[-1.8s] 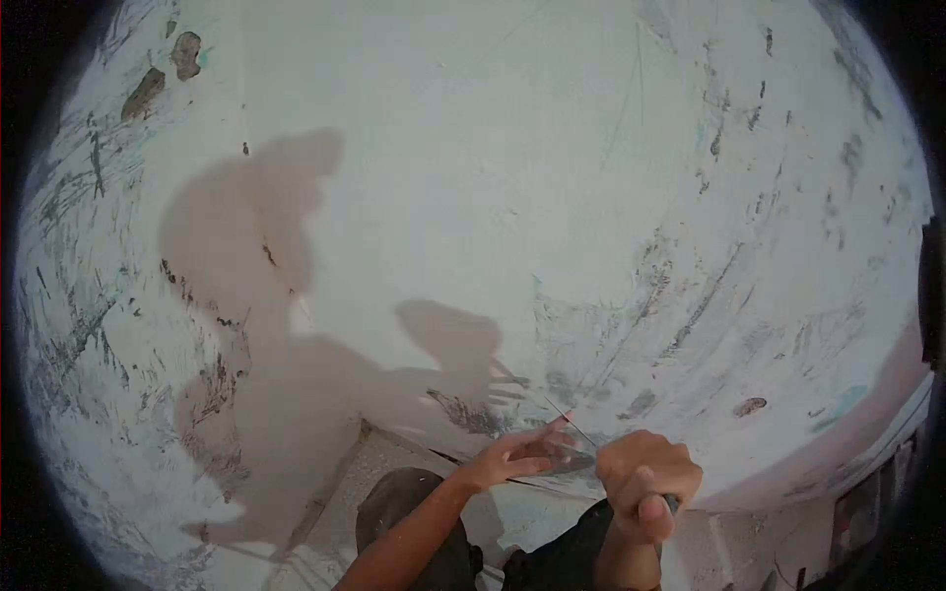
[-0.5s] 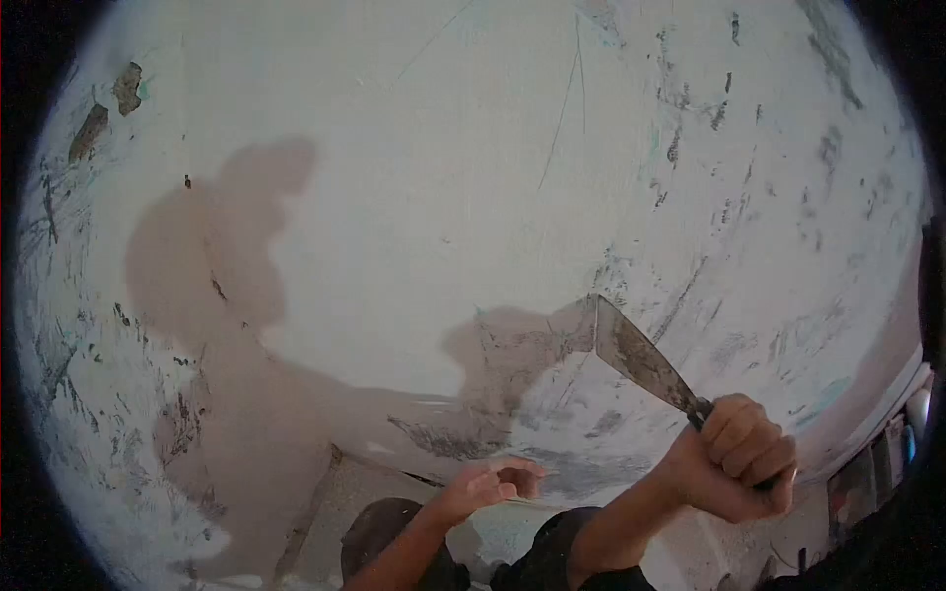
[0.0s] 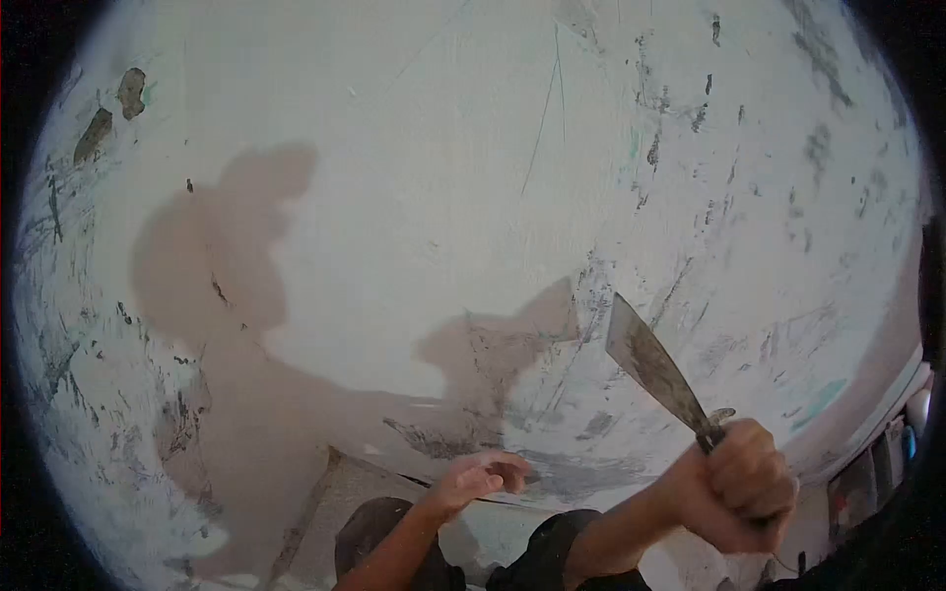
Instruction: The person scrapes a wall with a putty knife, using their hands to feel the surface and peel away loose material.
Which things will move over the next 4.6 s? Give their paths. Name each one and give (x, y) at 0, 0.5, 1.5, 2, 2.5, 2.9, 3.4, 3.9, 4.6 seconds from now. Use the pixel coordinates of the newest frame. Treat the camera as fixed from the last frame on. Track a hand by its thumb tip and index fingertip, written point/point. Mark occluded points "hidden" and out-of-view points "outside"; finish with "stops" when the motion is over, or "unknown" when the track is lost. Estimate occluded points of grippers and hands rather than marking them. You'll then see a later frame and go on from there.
metal putty knife with black handle: (687, 409) (656, 393) (657, 420) (645, 398) (637, 398) (588, 464) (584, 503) (552, 496) (540, 414)
left hand: (500, 478)/(522, 465) (508, 476)/(528, 467) (494, 473)/(513, 462) (497, 476)/(515, 464) (507, 471)/(522, 461) (512, 485)/(530, 453) (512, 512)/(539, 475) (505, 476)/(520, 473) (488, 414)/(506, 425)
right hand: (784, 488)/(734, 495) (772, 503)/(720, 496) (795, 492)/(738, 505) (775, 487)/(716, 490) (753, 494)/(703, 484) (612, 534)/(612, 495) (580, 546)/(608, 507) (574, 541)/(581, 512) (683, 494)/(630, 501)

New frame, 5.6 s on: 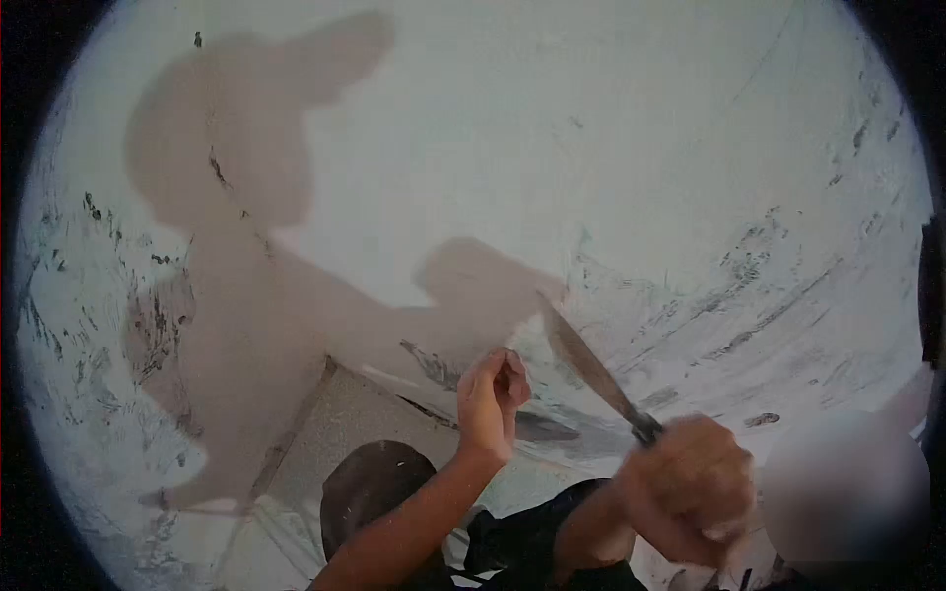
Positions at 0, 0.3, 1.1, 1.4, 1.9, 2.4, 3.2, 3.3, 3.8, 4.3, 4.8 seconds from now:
metal putty knife with black handle: (616, 399) (636, 399) (655, 432) (639, 412) (625, 404) (647, 440) (654, 418) (662, 423) (628, 526) (650, 515) (654, 521)
left hand: (493, 350)/(509, 369) (488, 350)/(502, 368) (481, 346)/(492, 366) (474, 346)/(483, 365) stops
right hand: (734, 536)/(686, 524) (744, 539)/(694, 533) (760, 549)/(710, 536) (723, 553)/(697, 529) (702, 522)/(682, 508) (699, 589)/(682, 551) (731, 549)/(668, 516) (738, 550)/(674, 516) outside outside outside

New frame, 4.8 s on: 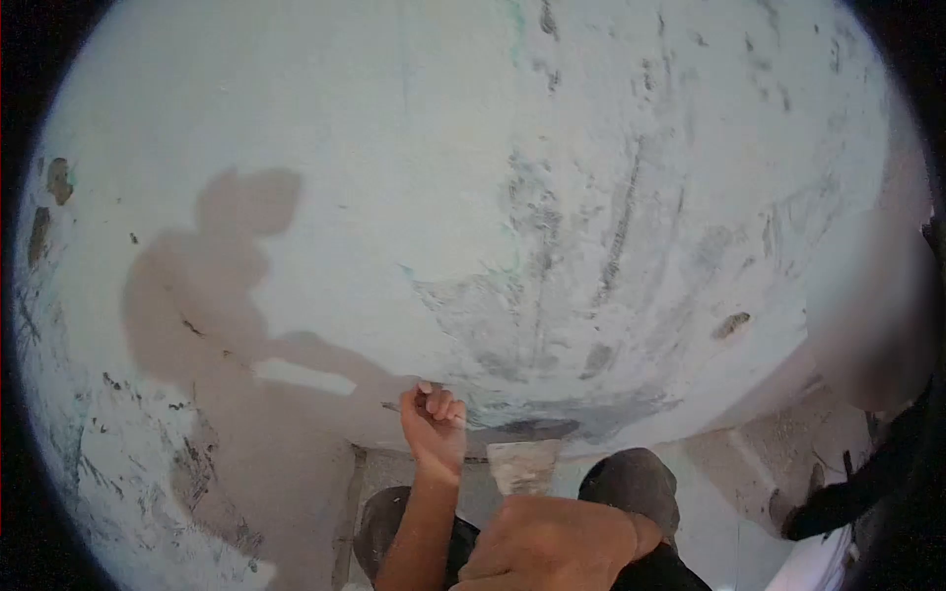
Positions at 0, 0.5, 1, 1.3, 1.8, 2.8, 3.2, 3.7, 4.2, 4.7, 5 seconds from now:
metal putty knife with black handle: (523, 479) (451, 521) (554, 486) (563, 485) (563, 468) (516, 298) (517, 278) (515, 202) (491, 93) (504, 179) (521, 308)
left hand: (415, 385)/(422, 393) (409, 390)/(442, 389) (506, 421)/(523, 429) (518, 424)/(530, 424) (531, 445)/(527, 401) (504, 266)/(487, 304) (493, 212)/(487, 284) (497, 140)/(486, 227) (484, 16)/(465, 123) (431, 48)/(439, 190) (500, 265)/(491, 317)
right hand: outside outside (606, 516)/(605, 488) (574, 534)/(588, 487) (577, 515)/(580, 479) (531, 392)/(537, 334) (527, 376)/(532, 316) (530, 334)/(534, 266) (517, 265)/(522, 173) (548, 353)/(566, 220) (534, 410)/(544, 339)

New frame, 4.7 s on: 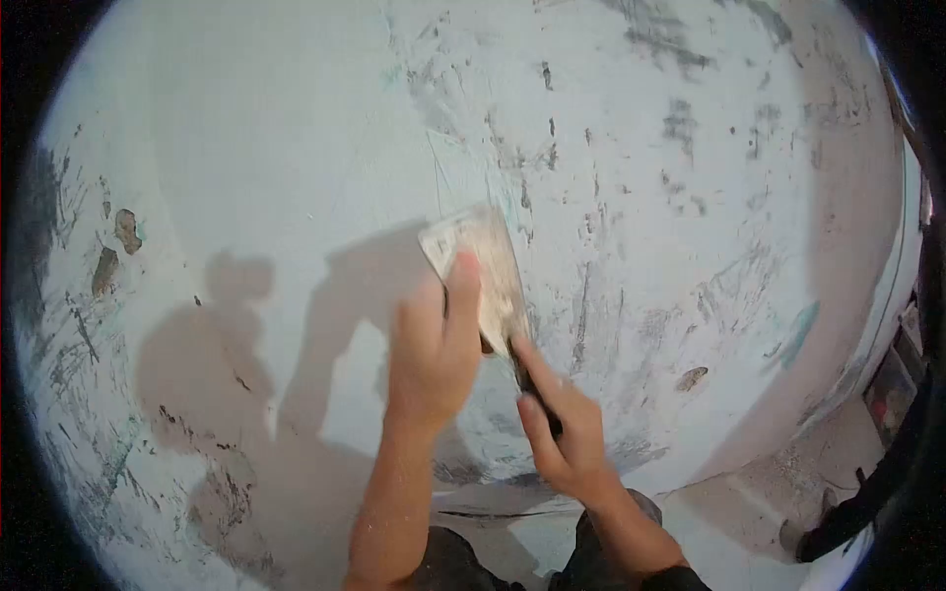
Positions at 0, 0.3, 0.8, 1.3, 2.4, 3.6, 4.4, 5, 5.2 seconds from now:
metal putty knife with black handle: (500, 313) (515, 373) (512, 358) (491, 363) (543, 353) (545, 343) (540, 330) (539, 312) (540, 308)
left hand: (468, 260)/(471, 317) (501, 349)/(497, 380) (500, 335)/(496, 365) (443, 305)/(468, 337) (510, 298)/(527, 319) (513, 285)/(530, 304) (512, 272)/(527, 293) (507, 251)/(526, 272) (507, 246)/(528, 271)
right hand: (525, 391)/(525, 330) (527, 439)/(530, 392) (522, 427)/(524, 383) (521, 425)/(526, 357) (541, 407)/(566, 358) (538, 404)/(568, 351) (536, 392)/(566, 337) (536, 380)/(566, 322) (535, 377)/(565, 319)

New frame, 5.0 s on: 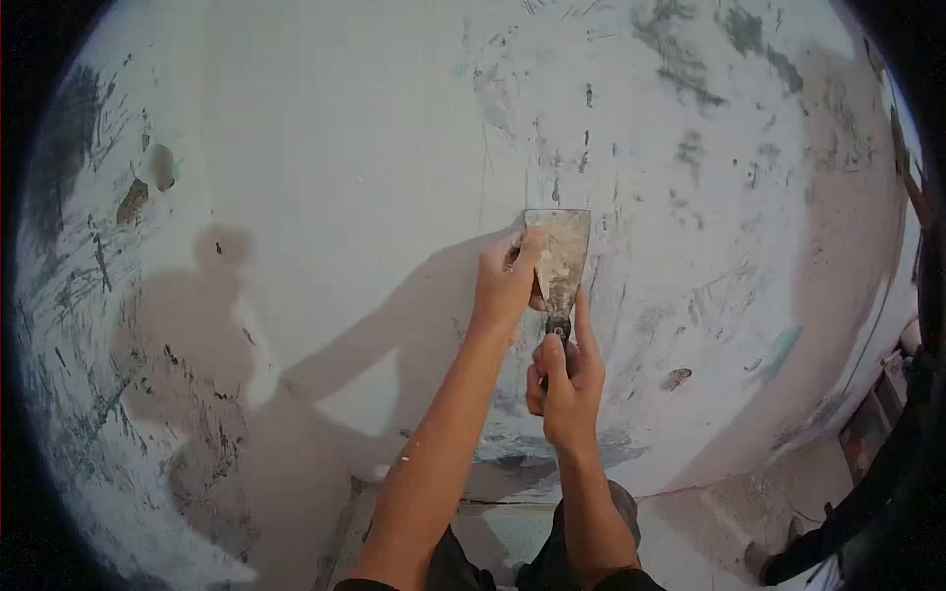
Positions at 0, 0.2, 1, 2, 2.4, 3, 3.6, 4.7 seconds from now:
metal putty knife with black handle: (557, 288) (559, 284) (572, 275) (564, 284) (558, 280) (557, 268) (562, 258) (563, 258)
left hand: (537, 234)/(549, 254) (538, 229)/(551, 253) (549, 218)/(560, 242) (543, 222)/(553, 248) (538, 219)/(549, 240) (538, 205)/(549, 231) (542, 194)/(549, 226) (546, 184)/(553, 212)
right hand: (550, 344)/(578, 301) (550, 341)/(577, 298) (567, 326)/(590, 286) (557, 333)/(585, 291) (549, 327)/(575, 285) (549, 319)/(576, 278) (551, 312)/(577, 270) (553, 301)/(581, 259)

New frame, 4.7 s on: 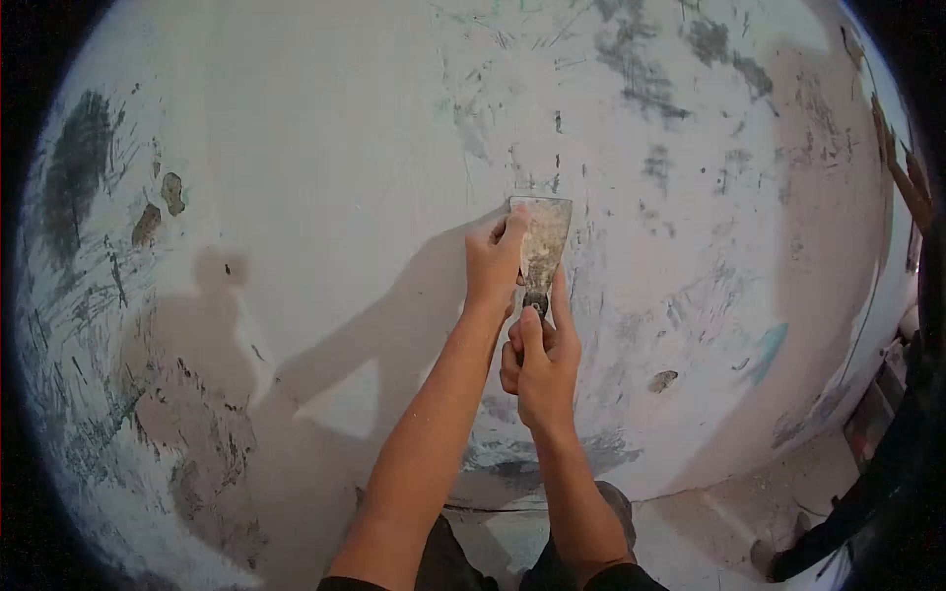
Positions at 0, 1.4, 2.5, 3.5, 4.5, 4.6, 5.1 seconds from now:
metal putty knife with black handle: (538, 272) (521, 474) (502, 245) (553, 325) (541, 240) (540, 230) (523, 463)
left hand: (521, 206)/(529, 231) (495, 476)/(490, 472) (503, 238)/(498, 215) (517, 304)/(509, 272) (513, 254)/(517, 197) (510, 250)/(517, 190) (496, 442)/(487, 418)
right hand: (527, 310)/(555, 271) (540, 491)/(535, 468) (507, 323)/(514, 272) (548, 372)/(579, 318) (526, 291)/(556, 247) (524, 286)/(555, 241) (541, 481)/(553, 442)

